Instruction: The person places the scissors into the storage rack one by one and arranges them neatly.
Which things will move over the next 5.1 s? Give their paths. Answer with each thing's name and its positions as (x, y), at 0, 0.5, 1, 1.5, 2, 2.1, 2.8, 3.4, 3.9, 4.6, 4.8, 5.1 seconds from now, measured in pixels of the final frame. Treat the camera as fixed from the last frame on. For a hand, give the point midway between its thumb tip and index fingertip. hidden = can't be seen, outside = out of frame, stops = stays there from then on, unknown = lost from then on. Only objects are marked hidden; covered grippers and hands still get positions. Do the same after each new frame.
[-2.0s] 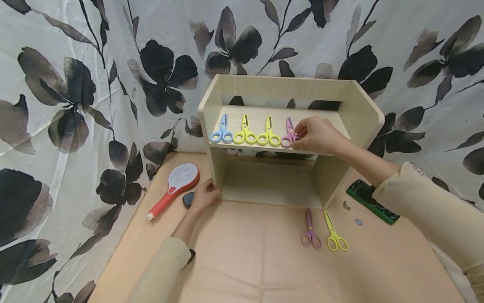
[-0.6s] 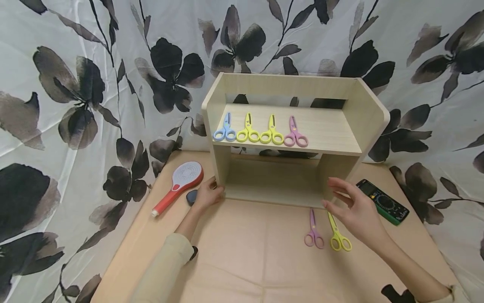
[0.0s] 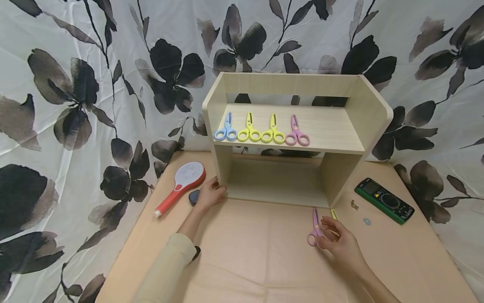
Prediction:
pink scissors: (316, 230) (316, 229) (315, 229) (314, 229) (315, 229) (316, 229) (318, 217) (326, 174) (330, 133) (323, 130) stops
right hand: (320, 230) (319, 237) (318, 236) (318, 234) (318, 238) (318, 238) (319, 229) (330, 187) (331, 142) (322, 135) stops

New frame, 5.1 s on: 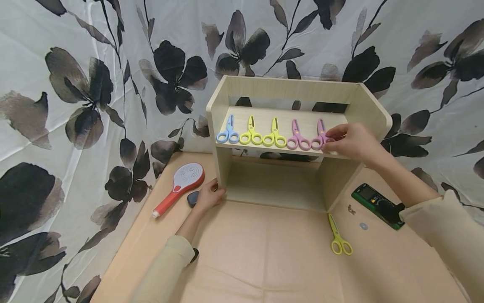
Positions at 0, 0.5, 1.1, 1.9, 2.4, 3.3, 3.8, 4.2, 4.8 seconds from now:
right hand: (323, 141) (323, 143) (323, 144) (336, 168) (342, 219) (344, 244) (344, 244) (344, 242) (347, 244)

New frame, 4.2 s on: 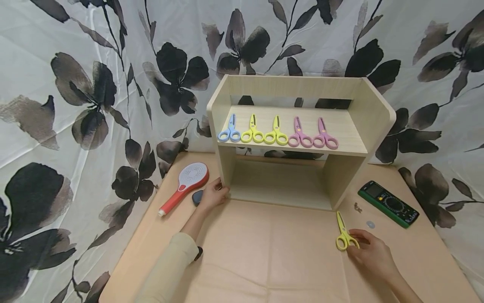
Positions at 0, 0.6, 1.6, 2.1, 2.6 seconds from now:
yellow scissors: (344, 233) (347, 234) (353, 207) (358, 155) (352, 133)
right hand: (350, 242) (354, 244) (362, 218) (365, 168) (357, 140)

